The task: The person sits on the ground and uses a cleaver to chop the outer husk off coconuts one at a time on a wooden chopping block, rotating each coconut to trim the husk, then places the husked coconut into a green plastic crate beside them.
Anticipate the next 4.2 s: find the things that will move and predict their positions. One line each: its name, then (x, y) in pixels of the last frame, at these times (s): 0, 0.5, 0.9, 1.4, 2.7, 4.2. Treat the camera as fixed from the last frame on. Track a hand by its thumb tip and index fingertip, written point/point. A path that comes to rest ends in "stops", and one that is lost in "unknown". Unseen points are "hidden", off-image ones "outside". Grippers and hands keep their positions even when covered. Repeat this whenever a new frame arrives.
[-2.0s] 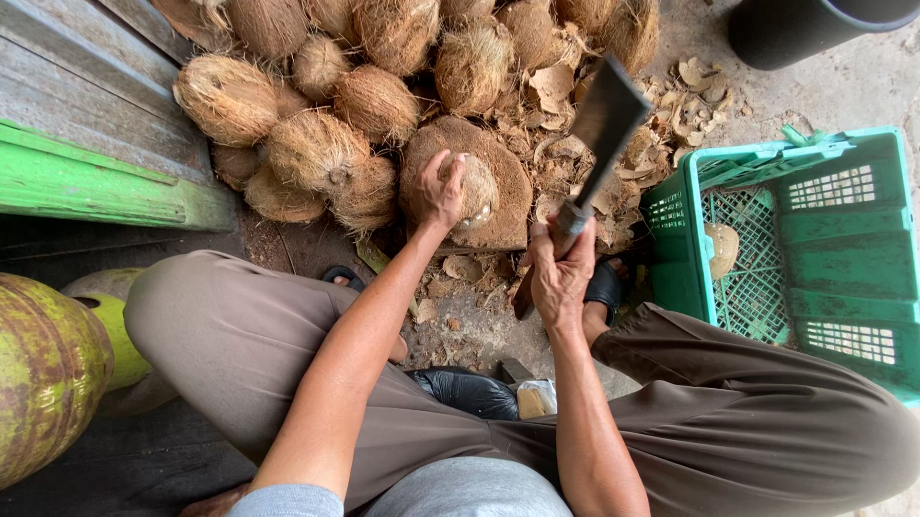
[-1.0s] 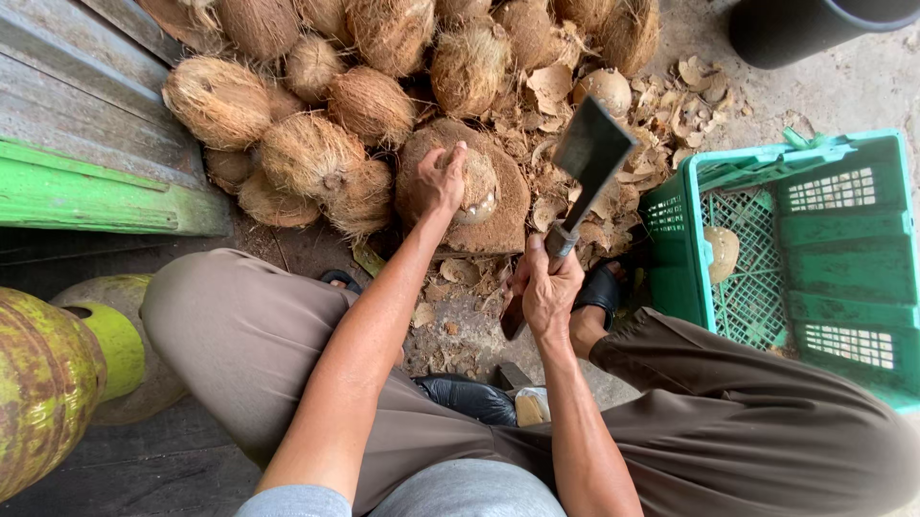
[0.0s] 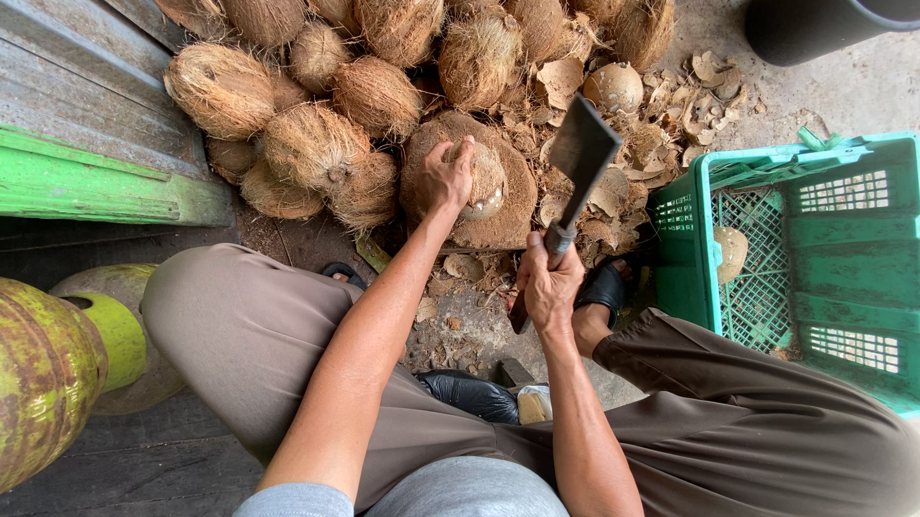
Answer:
steel cleaver with wooden handle: (572, 201) (648, 197) (562, 198) (566, 207) (518, 222) (529, 222)
left hand: (466, 138)/(450, 145) (470, 139)/(460, 159) (463, 139)/(459, 154) (469, 138)/(463, 151) (458, 154)/(449, 145) (475, 138)/(467, 152)
right hand: (536, 239)/(534, 249) (580, 235)/(569, 248) (523, 244)/(523, 255) (524, 235)/(527, 254) (500, 250)/(509, 259) (503, 237)/(509, 261)

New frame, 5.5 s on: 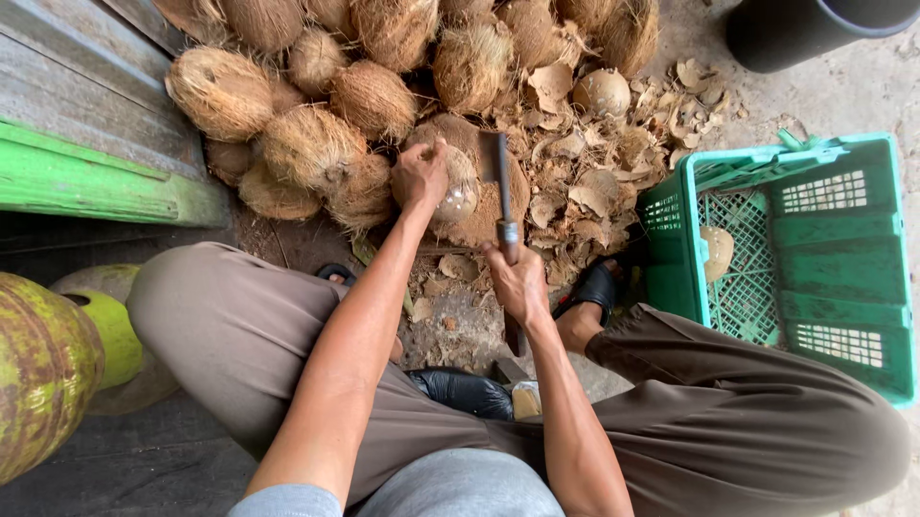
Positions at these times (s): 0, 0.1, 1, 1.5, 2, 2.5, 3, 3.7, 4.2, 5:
steel cleaver with wooden handle: (506, 213) (531, 196) (519, 210) (484, 219) (516, 200) (502, 214) (490, 217) (518, 207) (505, 216) (516, 205)
left hand: (439, 143)/(432, 149) (438, 139)/(428, 149) (442, 146)/(440, 162) (437, 150)/(435, 166) (446, 151)/(443, 161) (443, 151)/(444, 162) (439, 151)/(434, 156) (445, 157)/(440, 171) (449, 156)/(433, 157) (435, 160)/(413, 153)
right hand: (490, 243)/(496, 266) (504, 238)/(505, 262) (490, 237)/(487, 258) (473, 248)/(484, 269) (496, 240)/(506, 260) (487, 244)/(495, 260) (477, 245)/(487, 256) (492, 242)/(497, 262) stops

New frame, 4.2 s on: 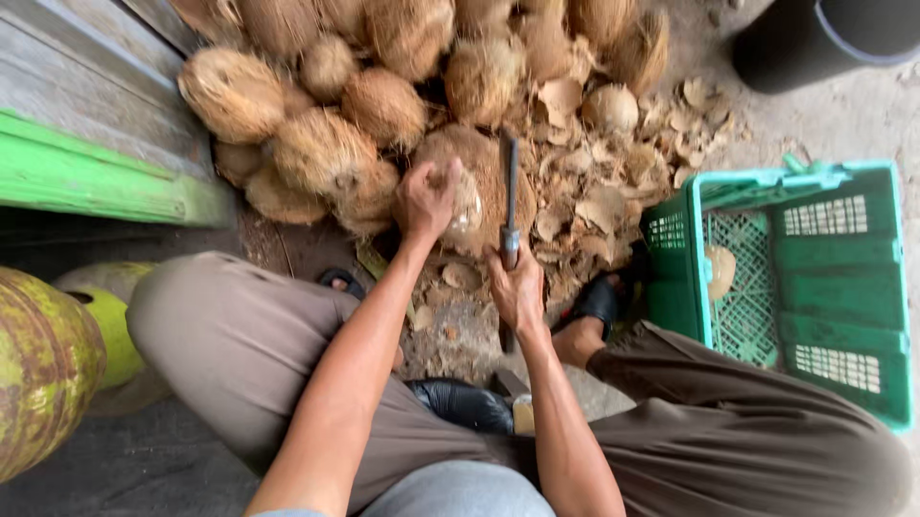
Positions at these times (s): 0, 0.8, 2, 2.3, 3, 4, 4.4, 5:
steel cleaver with wooden handle: (510, 223) (521, 212) (498, 219) (489, 228) (493, 229) (486, 222) (489, 237) (486, 222)
partly shelled coconut: (448, 203) (440, 198) (436, 198) (434, 195) (429, 194) (431, 196) stops
left hand: (456, 161)/(440, 161) (442, 164)/(419, 156) (435, 162)/(415, 161) (431, 165)/(417, 166) (445, 178)/(409, 165) (431, 161)/(402, 161) (435, 157)/(411, 154) (431, 166)/(412, 175)
right hand: (489, 248)/(498, 256) (492, 246)/(497, 258) (476, 246)/(478, 265) (474, 255)/(482, 271) (474, 253)/(482, 263) (472, 247)/(485, 269) stops

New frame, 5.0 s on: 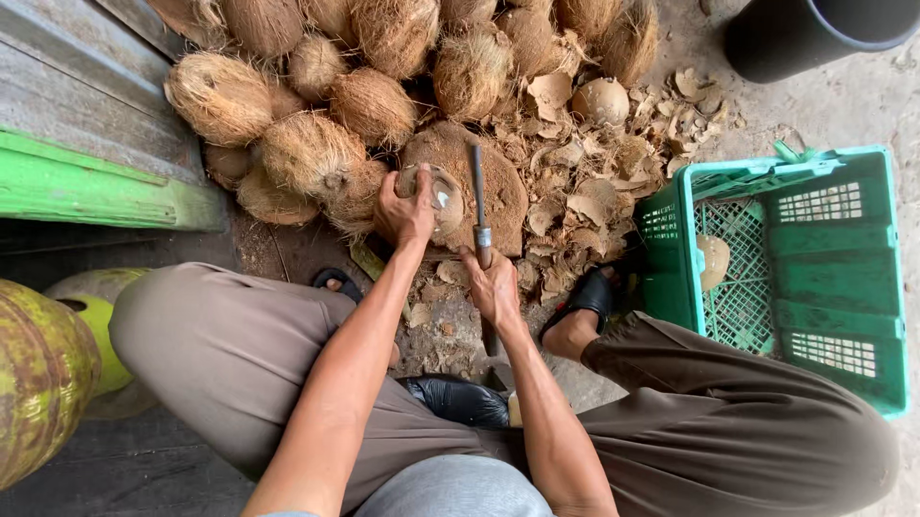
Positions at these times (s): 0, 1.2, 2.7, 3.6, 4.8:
steel cleaver with wooden handle: (480, 223) (495, 212) (476, 219) (491, 220) (517, 192)
left hand: (424, 168)/(405, 177) (429, 154)/(425, 166) stops
right hand: (465, 251)/(475, 272) (482, 242)/(487, 262) (468, 246)/(472, 267) (471, 250)/(475, 268) (495, 236)/(495, 241)

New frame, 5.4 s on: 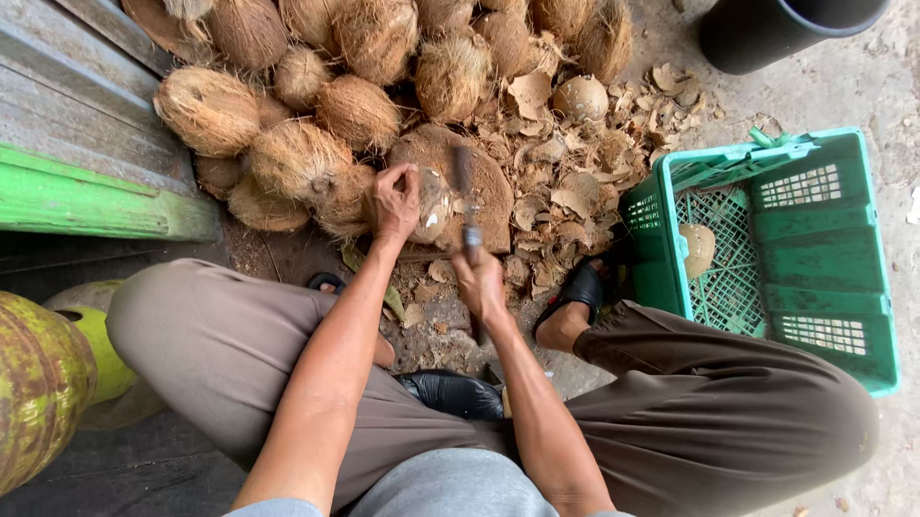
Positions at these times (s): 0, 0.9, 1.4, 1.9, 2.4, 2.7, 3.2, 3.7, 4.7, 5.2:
steel cleaver with wooden handle: (469, 221) (455, 212) (479, 207) (457, 229) (468, 229) (462, 232) (459, 221) (455, 242) (456, 235) (480, 220)
left hand: (413, 161)/(411, 164) (410, 166)/(403, 171) (409, 173)/(409, 176) (406, 174)/(401, 177) (401, 168)/(402, 166) (409, 170)/(372, 157) (404, 171)/(390, 181) (397, 172)/(391, 179) (432, 198)/(385, 161) (444, 191)/(380, 150)
right hand: (455, 242)/(460, 261) (448, 245)/(454, 265) (461, 238)/(467, 259) (451, 250)/(453, 271) (461, 263)/(469, 282) (452, 262)/(463, 277) (445, 255)/(454, 270) (442, 263)/(451, 276) (441, 266)/(451, 280) (463, 251)/(470, 269)

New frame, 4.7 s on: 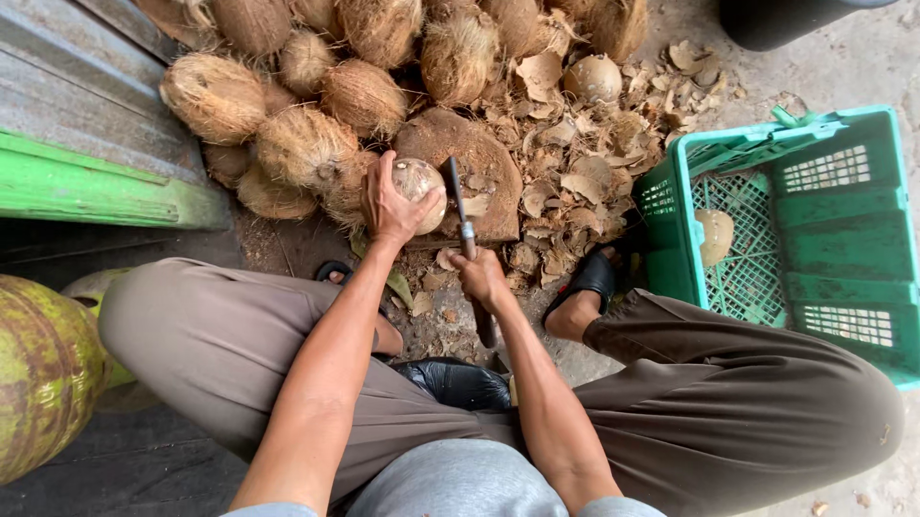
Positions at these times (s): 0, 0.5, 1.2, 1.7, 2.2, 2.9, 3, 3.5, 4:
steel cleaver with wooden handle: (464, 221) (489, 206) (523, 190) (477, 205) (471, 226) (473, 224) (472, 223) (526, 182) (487, 193)
left hand: (440, 184)/(392, 146) (451, 176)/(387, 136) (413, 148)/(390, 152) (418, 162)/(405, 161) (424, 165)/(410, 165) (426, 170)/(409, 164) (426, 170)/(396, 162) (452, 212)/(417, 163) (406, 145)/(409, 165)
right hand: (449, 253)/(459, 267) (471, 238)/(478, 255) (498, 220)/(506, 244) (466, 250)/(477, 268) (461, 249)/(463, 266) (461, 257)/(470, 273) (462, 258)/(472, 270) (502, 216)/(508, 225) (472, 230)/(478, 243)

